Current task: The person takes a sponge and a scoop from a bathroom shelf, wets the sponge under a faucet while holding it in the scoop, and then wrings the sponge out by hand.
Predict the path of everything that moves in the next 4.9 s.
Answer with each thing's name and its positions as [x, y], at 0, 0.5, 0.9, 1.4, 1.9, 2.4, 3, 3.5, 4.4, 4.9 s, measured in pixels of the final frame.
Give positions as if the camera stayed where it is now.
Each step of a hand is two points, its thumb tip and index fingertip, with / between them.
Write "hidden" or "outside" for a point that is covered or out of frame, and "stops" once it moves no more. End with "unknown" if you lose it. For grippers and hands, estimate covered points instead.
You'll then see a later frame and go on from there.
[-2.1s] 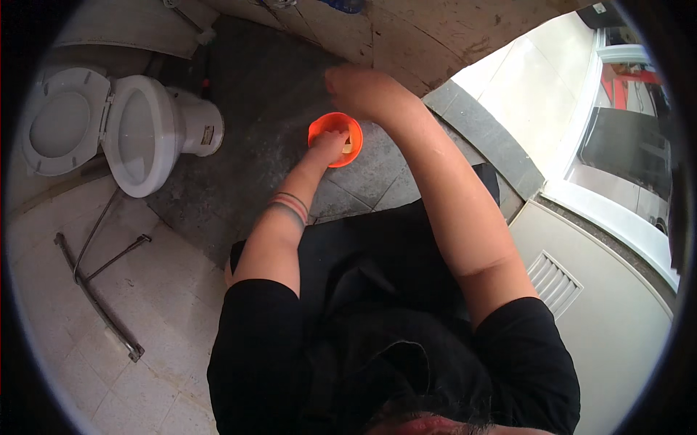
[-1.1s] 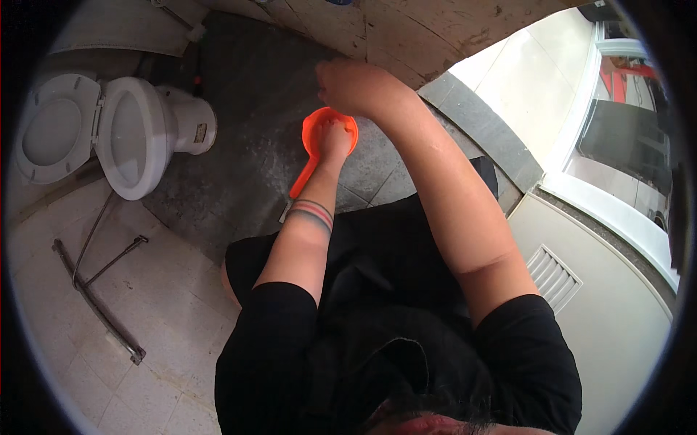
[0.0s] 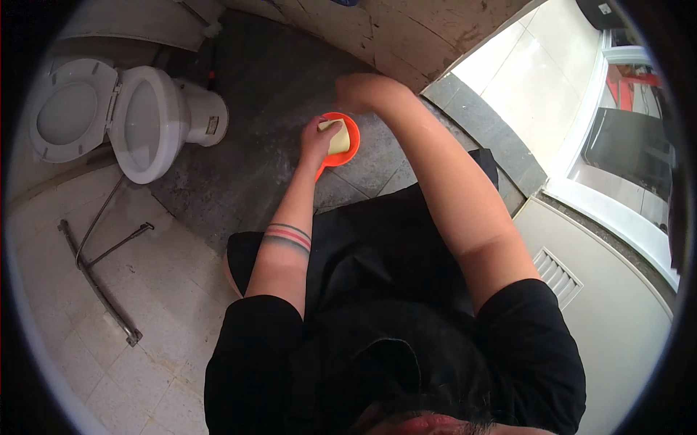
yellow sponge: [337, 137] [325, 135] [327, 136] [335, 130] [333, 131] [328, 127] [299, 112] [301, 112] [256, 114] [240, 112]
left hand: [333, 122]/[332, 121] [315, 121]/[321, 115] [315, 111]/[323, 110] [323, 121]/[327, 124] [321, 118]/[329, 123] [314, 111]/[322, 116] [306, 122]/[289, 88] [299, 141]/[299, 126] [262, 103]/[263, 89] [253, 111]/[242, 98]
right hand: [331, 109]/[346, 102] [318, 132]/[332, 133] [311, 126]/[321, 117] [342, 108]/[340, 128] [336, 110]/[339, 124] [329, 105]/[331, 113] [290, 94]/[305, 90] [299, 118]/[286, 82] [291, 125]/[263, 125] [316, 80]/[302, 80]

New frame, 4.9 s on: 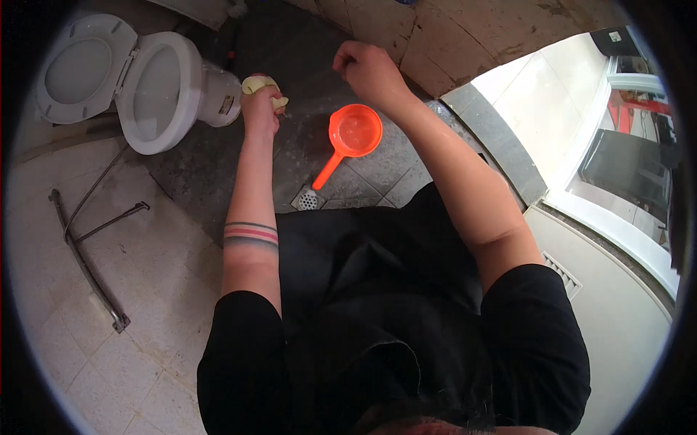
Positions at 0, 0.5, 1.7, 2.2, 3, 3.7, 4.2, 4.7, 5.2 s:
yellow sponge: [262, 91] [259, 95] [286, 78] [360, 55] outside [442, 47] [472, 66] [455, 64] [453, 81]
orange plastic scoop: [355, 132] [355, 132] [355, 132] [355, 132] [139, 48] [359, 12] [355, 21] stops
left hand: [277, 92]/[267, 77] [274, 94]/[263, 82] [275, 71]/[296, 70] [347, 163]/[330, 141] [158, 99]/[180, 92] [366, 78]/[357, 86] [356, 94]/[356, 106] [350, 95]/[350, 110] [352, 97]/[348, 114]
right hand: [354, 67]/[339, 66] [350, 67]/[341, 66] [334, 60]/[351, 51] [353, 33]/[367, 15] outside outside/[387, 7] [424, 3]/outside [420, 6]/[429, 18] [431, 20]/[444, 5]

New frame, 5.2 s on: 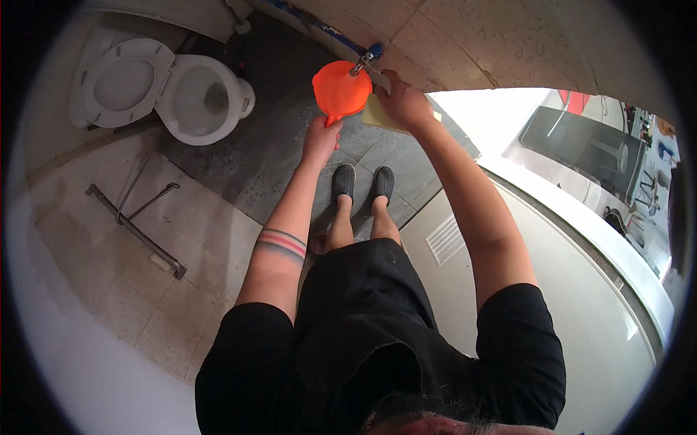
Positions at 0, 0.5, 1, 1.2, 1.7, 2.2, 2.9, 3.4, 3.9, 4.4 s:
yellow sponge: [386, 115] [381, 119] [365, 125] [352, 125] [372, 138] [470, 199] [557, 143] [578, 115] [591, 57] [593, 19]
orange plastic scoop: [342, 89] [344, 92] [342, 93] [338, 90] [340, 92] [386, 136] [558, 116] [600, 34] hidden hidden
metal faucet lever: [372, 70] [373, 68] [368, 74] [364, 71] [358, 63] [358, 63] hidden hidden hidden hidden
left hand: [341, 120]/[339, 127] [341, 123]/[337, 129] [334, 122]/[332, 129] [332, 121]/[330, 129] [332, 121]/[327, 129] [356, 160]/[349, 164] [520, 130]/[514, 134] [581, 47]/[573, 43] outside unknown
right hand: [377, 88]/[387, 72] [374, 93]/[387, 75] [356, 98]/[378, 81] [345, 98]/[371, 81] [366, 95]/[361, 102] [484, 198]/[477, 180] [562, 141]/[559, 131] [579, 110]/[579, 108] [576, 112]/[575, 115] [594, 16]/[594, 17]

